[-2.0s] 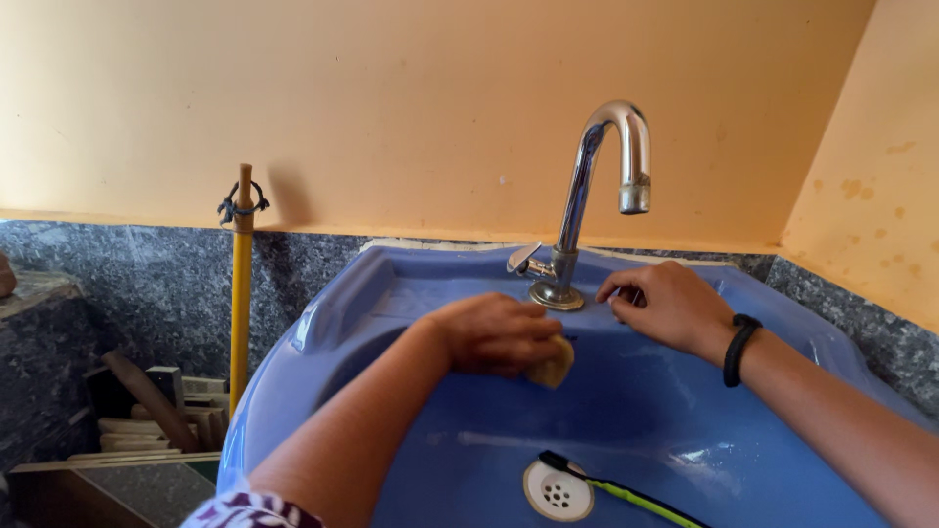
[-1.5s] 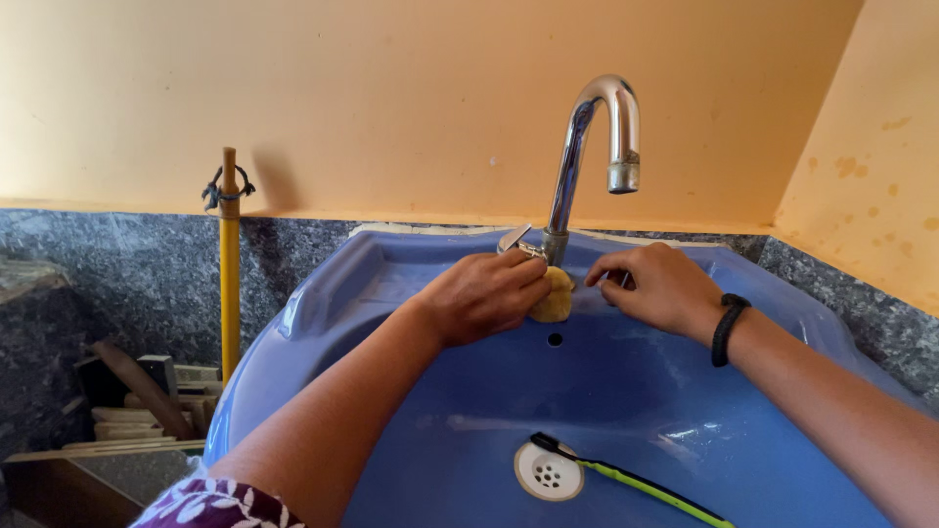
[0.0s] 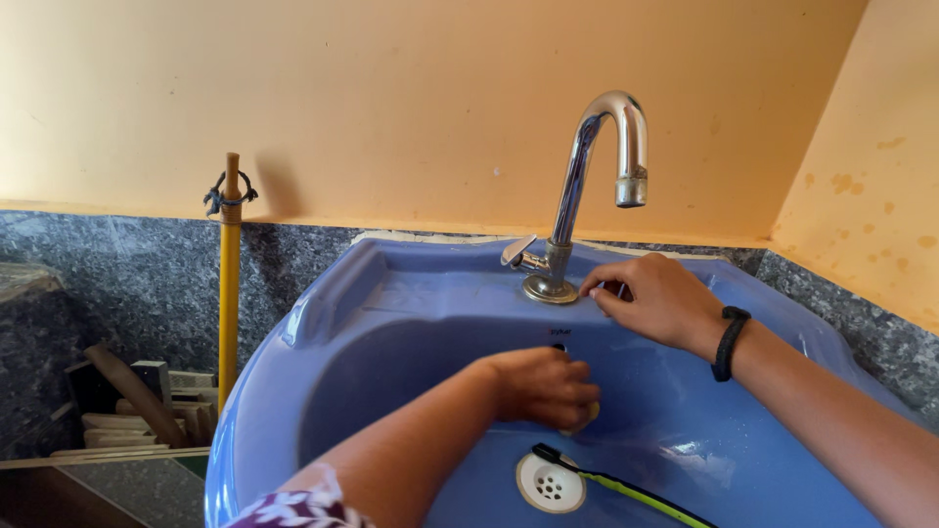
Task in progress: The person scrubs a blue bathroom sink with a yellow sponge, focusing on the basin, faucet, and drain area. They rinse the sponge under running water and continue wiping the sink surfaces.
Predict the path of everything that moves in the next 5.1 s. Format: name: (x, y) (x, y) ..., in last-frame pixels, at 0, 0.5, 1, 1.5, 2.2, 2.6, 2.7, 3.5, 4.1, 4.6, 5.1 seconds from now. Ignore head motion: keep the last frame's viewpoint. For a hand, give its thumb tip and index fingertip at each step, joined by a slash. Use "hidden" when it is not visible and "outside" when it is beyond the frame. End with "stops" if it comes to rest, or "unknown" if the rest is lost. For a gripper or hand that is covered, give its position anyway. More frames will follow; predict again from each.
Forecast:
yellow sponge: (581, 415) (559, 369) (493, 357) (418, 354) (415, 395) (466, 397) (528, 369) (684, 384) (709, 393) (698, 394) (601, 423)
left hand: (562, 406)/(570, 400) (569, 342)/(563, 326) (496, 240)/(508, 236) (466, 221)/(476, 219) (460, 230)/(474, 229) (459, 246)/(471, 248) (465, 247)/(475, 250) (488, 273)/(501, 273) (480, 289)/(498, 290) (482, 296)/(496, 296) (481, 300)/(498, 300)
right hand: (600, 299)/(590, 291) (567, 385)/(576, 394) (481, 428)/(472, 351) (485, 442)/(426, 357) (497, 447)/(417, 402) (516, 424)/(469, 388) (550, 414)/(512, 372) (725, 455)/(681, 399) (691, 397)/(675, 369) (687, 391)/(666, 361) (616, 417)/(608, 417)

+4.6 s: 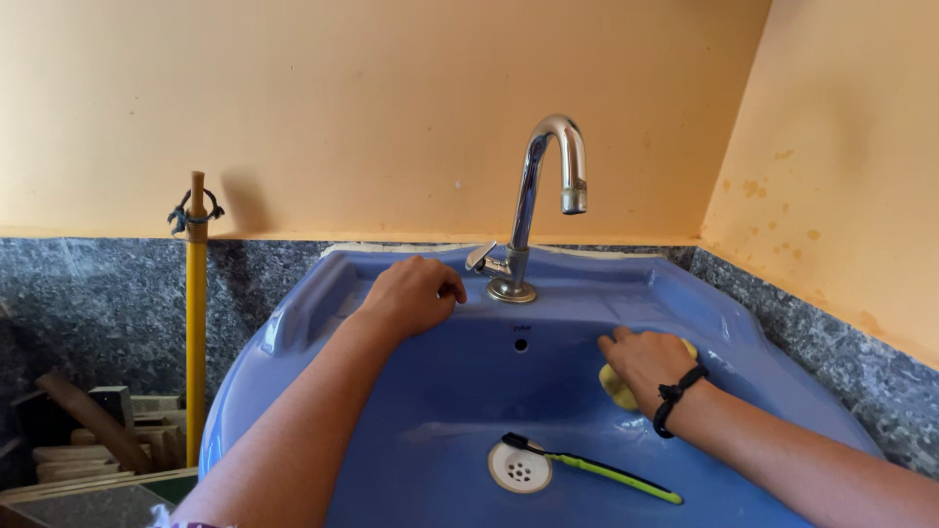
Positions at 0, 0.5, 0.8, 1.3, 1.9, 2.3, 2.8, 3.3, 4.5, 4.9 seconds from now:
yellow sponge: (640, 375) (559, 409) (550, 380) (630, 408) (670, 428) (680, 445) (593, 314) (571, 310) (564, 302) (582, 301)
right hand: (631, 374)/(612, 350) (572, 402)/(565, 402) (584, 384)/(561, 384) (634, 393)/(622, 389) (664, 398)/(656, 396) (710, 428)/(689, 417) (616, 324)/(582, 291) (574, 320)/(562, 306) (566, 306)/(549, 288) (603, 309)/(583, 289)

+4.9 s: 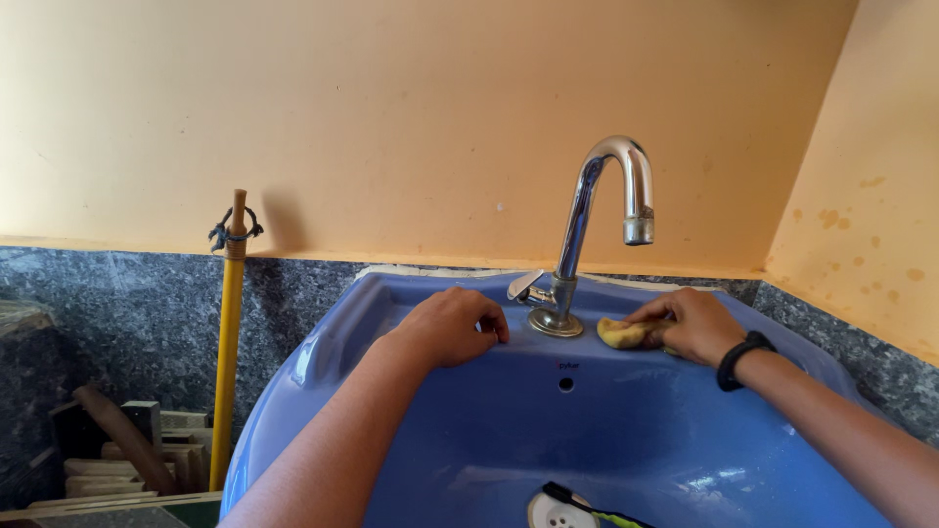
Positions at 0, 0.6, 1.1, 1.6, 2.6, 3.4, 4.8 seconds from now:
yellow sponge: (625, 333) (623, 337) (633, 336) (614, 335) (647, 341) (658, 322) (650, 329)
right hand: (648, 343)/(626, 319) (642, 354)/(635, 326) (666, 346)/(649, 317) (608, 343)/(600, 326) (654, 340)/(626, 313) (657, 335)/(651, 315) (633, 332)/(635, 318)

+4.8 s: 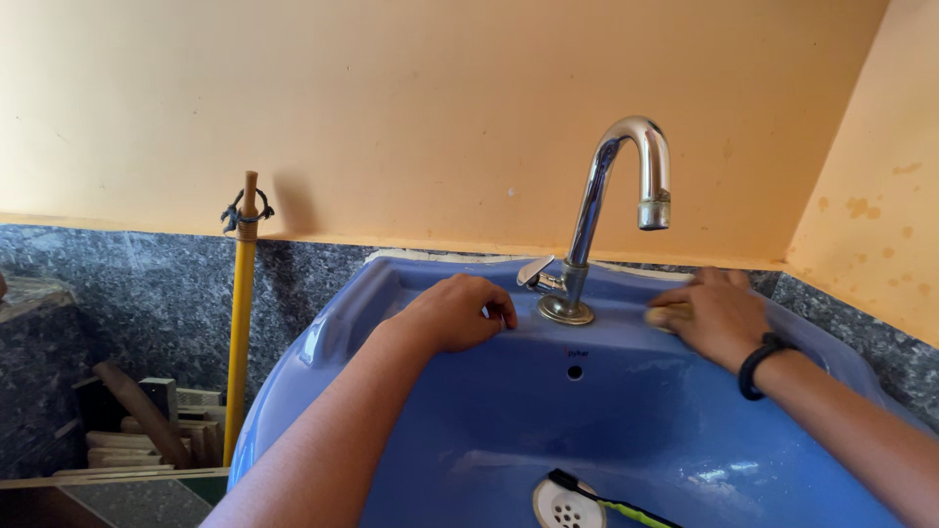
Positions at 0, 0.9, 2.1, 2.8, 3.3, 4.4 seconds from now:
yellow sponge: (668, 318) (621, 322) (521, 311) (450, 296) (544, 329) (458, 308)
left hand: (494, 323)/(508, 324) (495, 323)/(509, 324) (495, 310)/(490, 295) (434, 295)/(442, 285) (529, 338)/(535, 307) (460, 314)/(460, 299)
right hand: (650, 321)/(653, 307) (625, 334)/(627, 312) (636, 261)/(608, 264) (639, 315)/(630, 300) (641, 318)/(632, 310) (633, 327)/(621, 320)

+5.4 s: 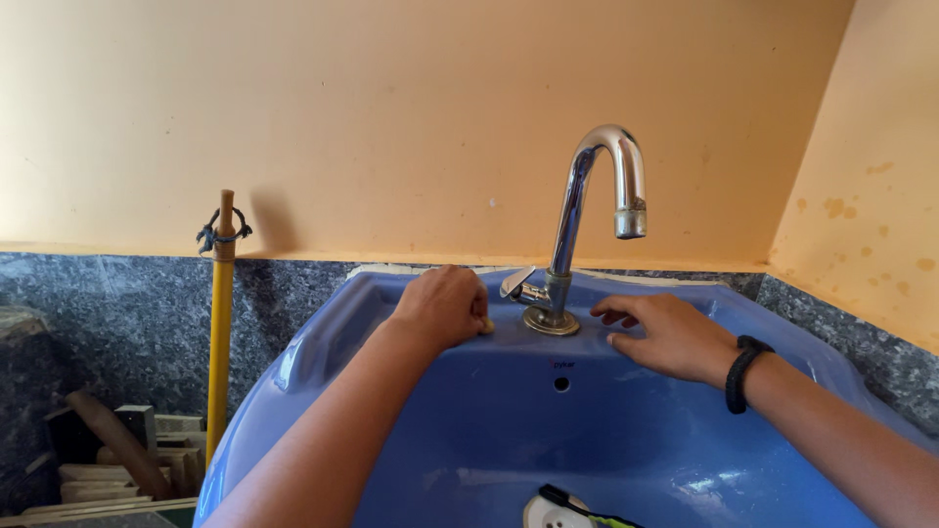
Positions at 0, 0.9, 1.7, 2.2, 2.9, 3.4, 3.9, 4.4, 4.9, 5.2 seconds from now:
yellow sponge: (481, 324) (405, 327) (444, 338) (418, 335) (436, 322) (436, 320) (433, 312) (422, 312) (468, 340) (513, 343)
left hand: (484, 330)/(480, 319) (483, 328)/(486, 328) (441, 337)/(446, 317) (406, 346)/(405, 321) (433, 334)/(416, 314) (412, 335)/(406, 313) (405, 328)/(403, 308) (404, 318)/(393, 303) (457, 325)/(447, 340) (475, 337)/(480, 344)
right hand: (611, 338)/(597, 313) (615, 338)/(597, 315) (615, 340)/(605, 319) (620, 339)/(607, 320) (620, 343)/(608, 325) (621, 344)/(611, 324) (624, 342)/(609, 326) (623, 344)/(611, 327) (617, 331)/(607, 321) (530, 372)/(514, 323)

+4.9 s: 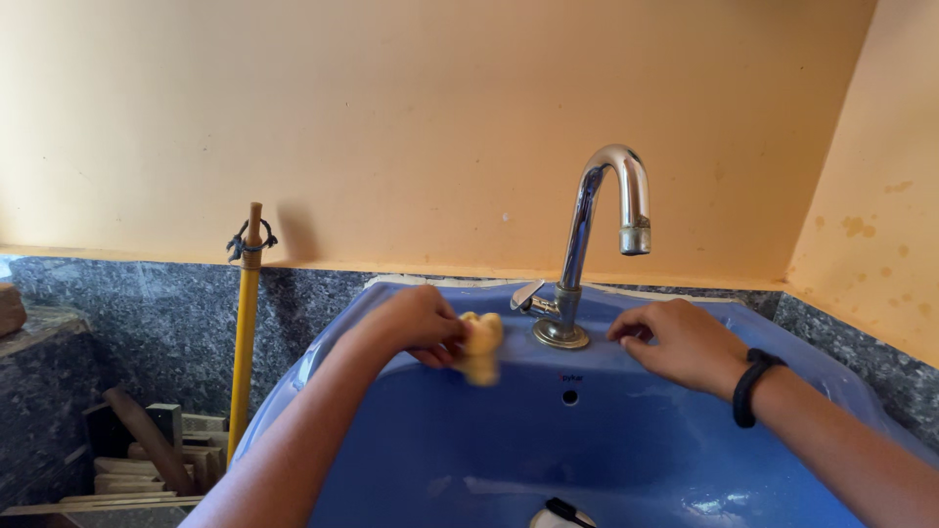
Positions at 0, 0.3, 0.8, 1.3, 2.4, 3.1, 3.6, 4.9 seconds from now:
yellow sponge: (478, 346) (521, 351) (653, 362) (656, 349) (615, 355) (702, 345) (645, 346) (653, 370)
left hand: (467, 332)/(458, 346) (485, 343)/(490, 351) (454, 327)/(456, 330) (452, 334)/(457, 337) stops
right hand: (625, 342)/(616, 332) (535, 379)/(521, 331) (675, 346)/(669, 343) (669, 367)/(651, 341) (621, 354)/(607, 336) (708, 335)/(707, 325) (651, 358)/(636, 330) (649, 385)/(650, 346)

